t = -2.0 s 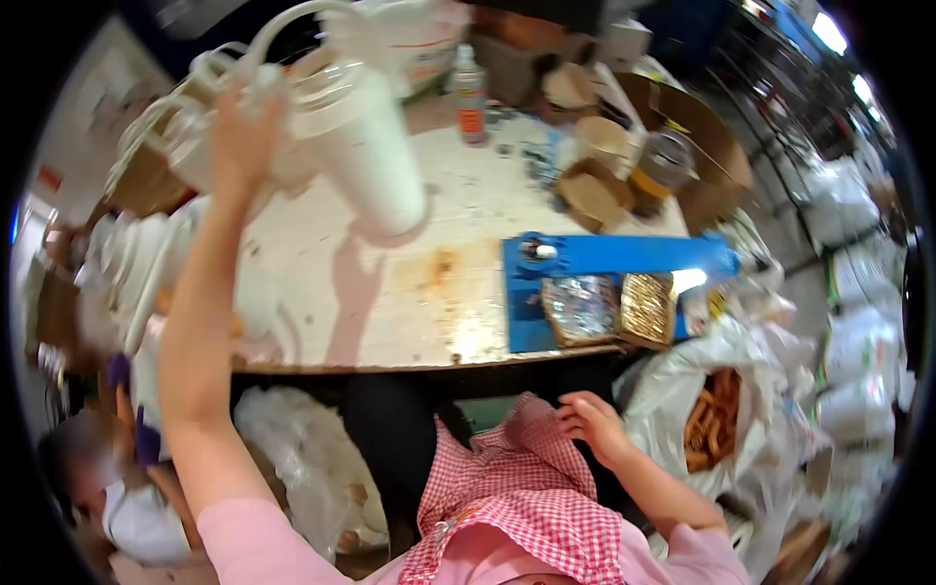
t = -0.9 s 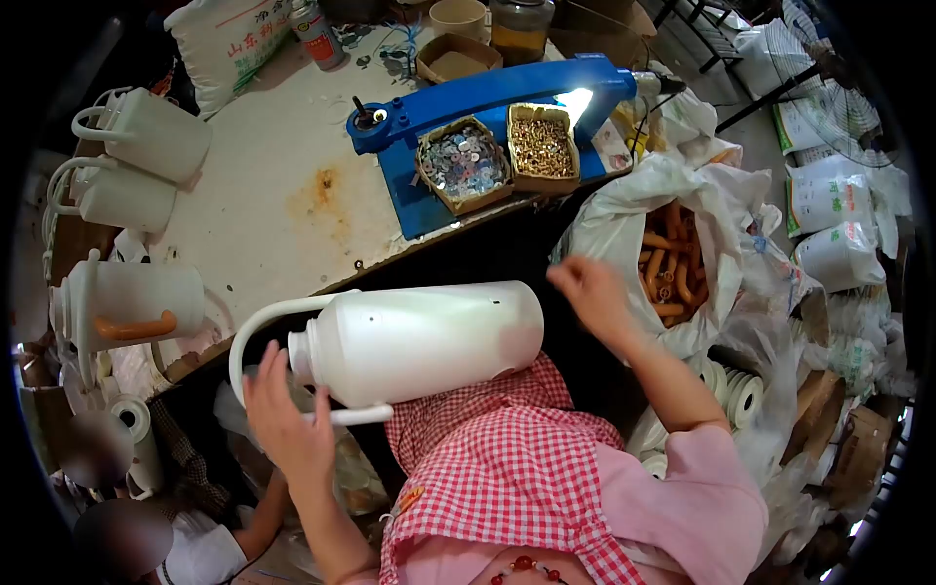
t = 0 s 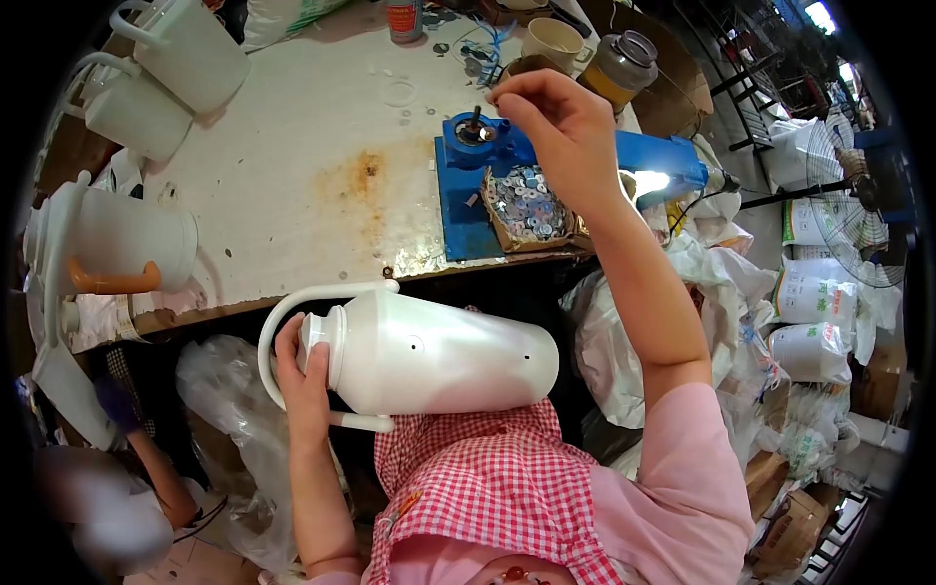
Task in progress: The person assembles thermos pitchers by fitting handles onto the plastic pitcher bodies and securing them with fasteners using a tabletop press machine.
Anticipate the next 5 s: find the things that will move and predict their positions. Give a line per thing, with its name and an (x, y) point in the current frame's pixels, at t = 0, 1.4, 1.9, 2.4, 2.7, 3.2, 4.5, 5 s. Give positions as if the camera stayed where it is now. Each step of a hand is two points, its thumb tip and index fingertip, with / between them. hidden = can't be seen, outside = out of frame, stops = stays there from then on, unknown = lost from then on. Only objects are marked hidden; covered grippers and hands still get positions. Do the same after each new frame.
white plastic pitcher body: (431, 355) hidden (428, 351) (428, 351) (410, 358) (325, 219) (521, 146) (541, 149)
small metal washer: hidden (540, 207) (543, 193) (476, 103) (476, 105) hidden hidden hidden
right hand: (507, 103)/(502, 96) (530, 208)/(527, 202) (548, 192)/(543, 183) (495, 111)/(495, 107) (513, 131)/(517, 130) (466, 171)/(451, 151) (671, 175)/(673, 156) (661, 167)/(658, 152)

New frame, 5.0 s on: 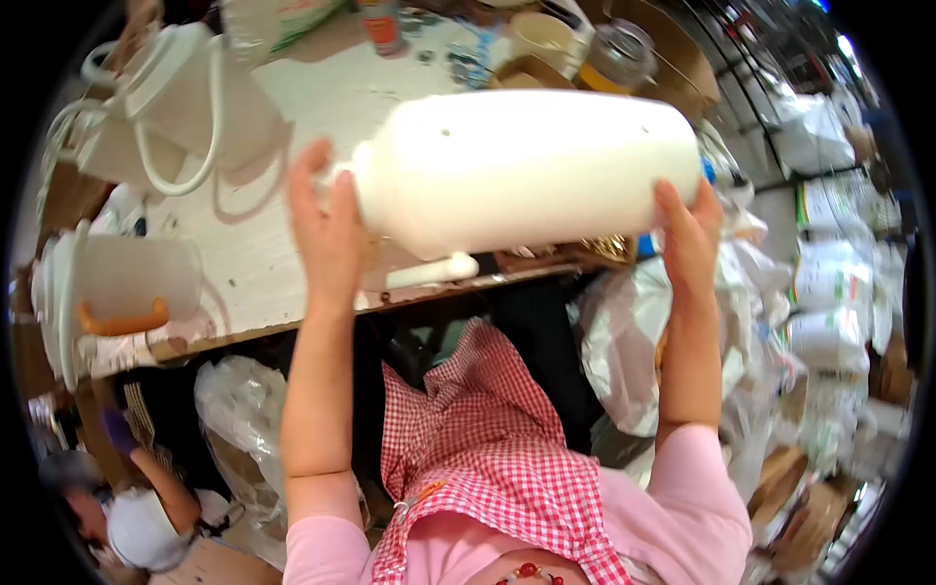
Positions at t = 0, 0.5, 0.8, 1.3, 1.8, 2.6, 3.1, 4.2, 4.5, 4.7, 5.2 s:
white plastic pitcher body: (524, 171) (566, 178) (562, 174) (558, 168) (569, 182) (512, 179) (513, 186) (481, 212) (473, 203) stops
orange plastic handle: hidden hidden hidden (710, 366) (707, 321) (583, 428) (615, 351) (486, 94) (473, 97) stops
left hand: (348, 168)/(334, 137) (465, 141)/(456, 96) (467, 136)/(452, 96) (463, 131)/(450, 95) (478, 149)/(456, 102) (475, 162)/(446, 104) (475, 164)/(437, 108) (464, 167)/(433, 111) stops
right hand: (660, 178)/(658, 159) (689, 330)/(689, 324) (655, 309)/(661, 298) (692, 371)/(703, 362) (710, 332)/(709, 305) (589, 444)/(586, 413) (597, 373)/(595, 343) (441, 113)/(484, 104) (445, 128)/(479, 100) (439, 131)/(483, 101) (441, 135)/(491, 103)

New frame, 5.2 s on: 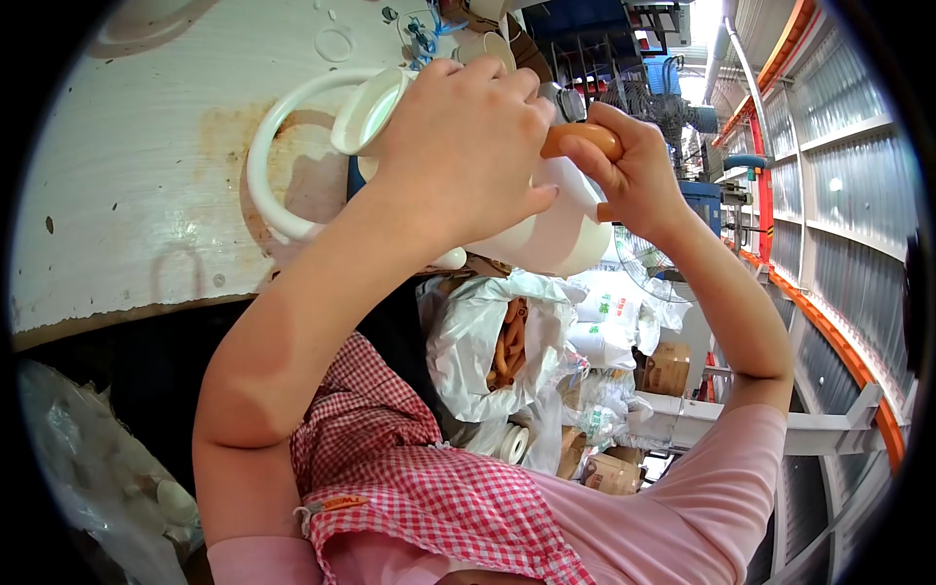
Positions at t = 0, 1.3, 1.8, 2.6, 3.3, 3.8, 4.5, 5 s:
white plastic pitcher body: (526, 212) (483, 173) (296, 332) (339, 332) (340, 335) (338, 327) (350, 323) (283, 258)
orange plastic handle: (592, 142) (576, 35) (216, 170) (269, 195) (261, 224) (257, 213) (263, 227) (165, 67)
small brass rivet: hidden hidden hidden (499, 164) (448, 104) (462, 102) hidden hidden
small metal washer: hidden hidden hidden hidden hidden (443, 223) (568, 152) (569, 154)
left hand: (526, 177)/(525, 118) (588, 23)/outside (127, 296)/(81, 251) (193, 313)/(143, 259) (196, 339)/(124, 276) (191, 341)/(116, 274) (216, 351)/(121, 285) unknown
right hand: (556, 149)/(578, 144) (539, 257)/(534, 253) (495, 239)/(496, 235) (573, 210)/(576, 195) (534, 149)/(532, 144) (446, 230)/(445, 223) (554, 156)/(570, 159) (542, 236)/(518, 205)

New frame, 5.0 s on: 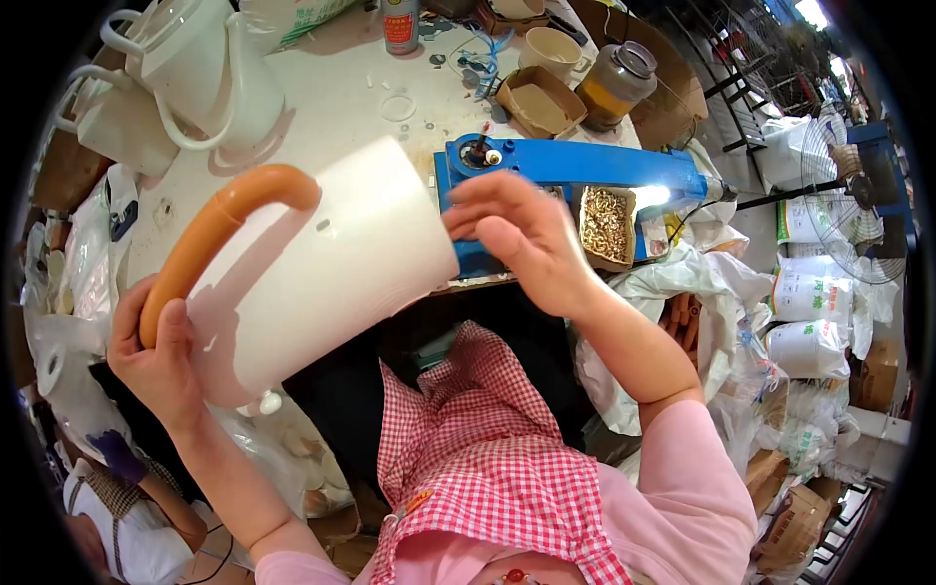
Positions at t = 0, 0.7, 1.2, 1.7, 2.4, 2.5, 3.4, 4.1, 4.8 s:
white plastic pitcher body: (314, 275) (432, 173) (441, 184) (436, 181) (431, 181) (431, 182) (437, 172) (532, 373) (578, 429)
orange plastic handle: (219, 216) (388, 79) (454, 69) (512, 90) (506, 106) (504, 106) (477, 115) (530, 397) (544, 457)
left hand: (183, 297)/(167, 281) (327, 127)/(290, 110) (422, 83)/(382, 73) (492, 100)/(453, 103) (485, 121)/(442, 107) (484, 121)/(442, 107) (455, 133)/(455, 109) (491, 400)/(489, 374) (497, 460)/(492, 425)
right hand: (479, 217)/(468, 195) (547, 168)/(527, 142) (541, 163)/(517, 148) (543, 162)/(514, 151) (541, 160)/(511, 155) (543, 160)/(512, 155) (548, 200)/(547, 186) (651, 453)/(643, 454) (649, 430)/(675, 371)

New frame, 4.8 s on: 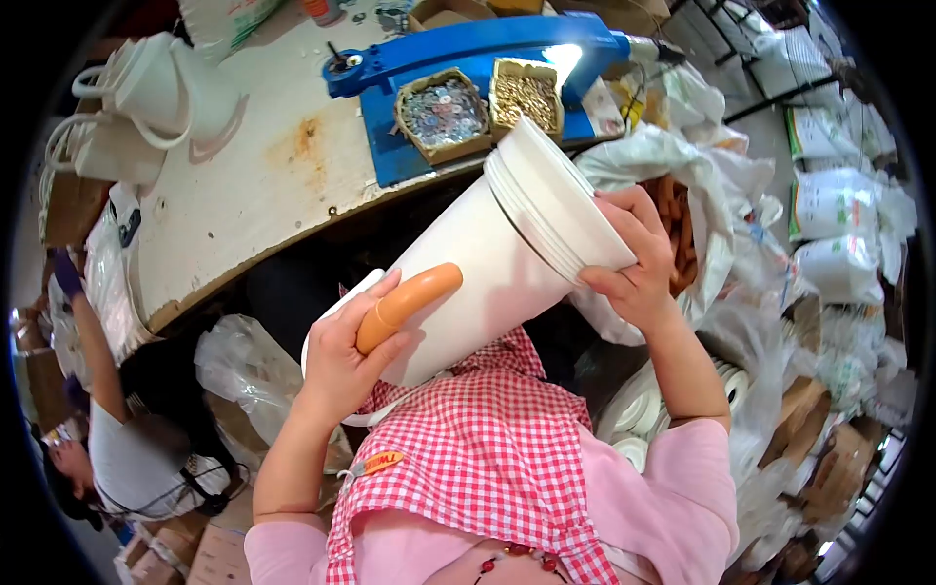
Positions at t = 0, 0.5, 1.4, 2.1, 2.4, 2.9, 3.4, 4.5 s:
white plastic pitcher body: (461, 278) (433, 274) (153, 253) (102, 285) (110, 283) stops
orange plastic handle: (407, 304) (382, 308) (118, 290) (97, 288) (107, 283) stops
white round pitcher base: (563, 197) (544, 191) (252, 208) (170, 277) stops
white plastic pitcher body: (178, 91) (178, 91) (178, 91) (178, 91) (140, 98) (112, 153) (139, 406) (367, 318)
left hand: (403, 337)/(390, 296) (408, 345)/(382, 277) (141, 281)/(137, 278) (146, 270)/(136, 259) (196, 119)/(172, 109) (184, 143)/(172, 150) (168, 427)/(173, 374) (249, 342)/(270, 310)
right hand: (576, 286)/(595, 207) (529, 249)/(535, 194) (534, 135)/(496, 162) (490, 174)/(476, 194) (450, 208)/(437, 224) (362, 200)/(361, 193) (517, 233)/(506, 221) (511, 218)/(514, 208)

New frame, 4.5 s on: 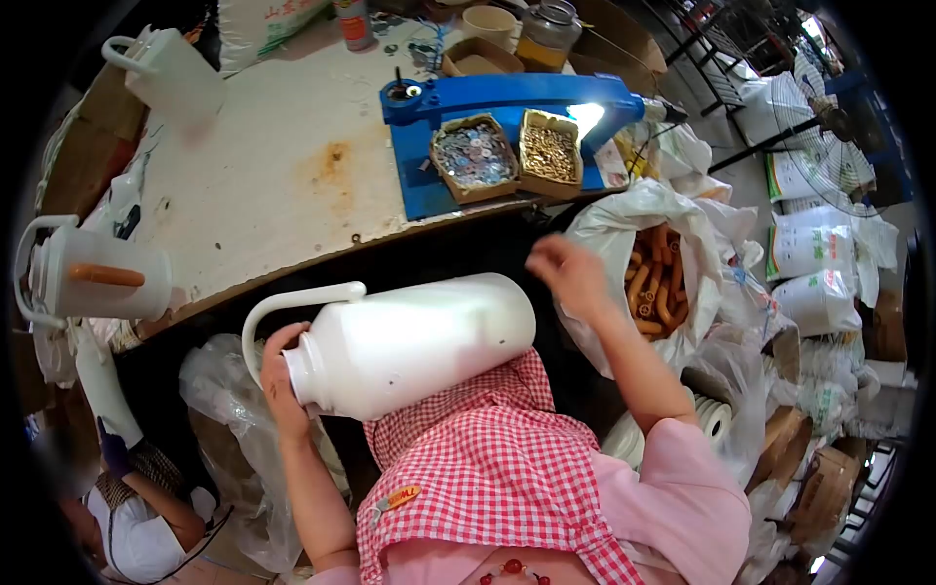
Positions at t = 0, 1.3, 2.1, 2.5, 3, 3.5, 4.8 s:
white plastic pitcher body: (412, 344) (377, 328) (396, 317) (394, 317) (396, 317) (394, 312) (290, 151)
small metal washer: hidden hidden hidden (461, 147) (474, 148) (395, 55) hidden
left hand: (275, 360)/(296, 330) (297, 349)/(283, 322) (289, 339)/(282, 301) (297, 331)/(287, 298) (298, 330)/(286, 295) (306, 326)/(286, 294) (126, 230)/(142, 204)
right hand: (536, 260)/(538, 250) (565, 150)/(563, 147) (403, 70)/(400, 65) (472, 156)/(470, 149) (477, 153)/(478, 148) (411, 60)/(411, 55) (371, 97)/(362, 85)

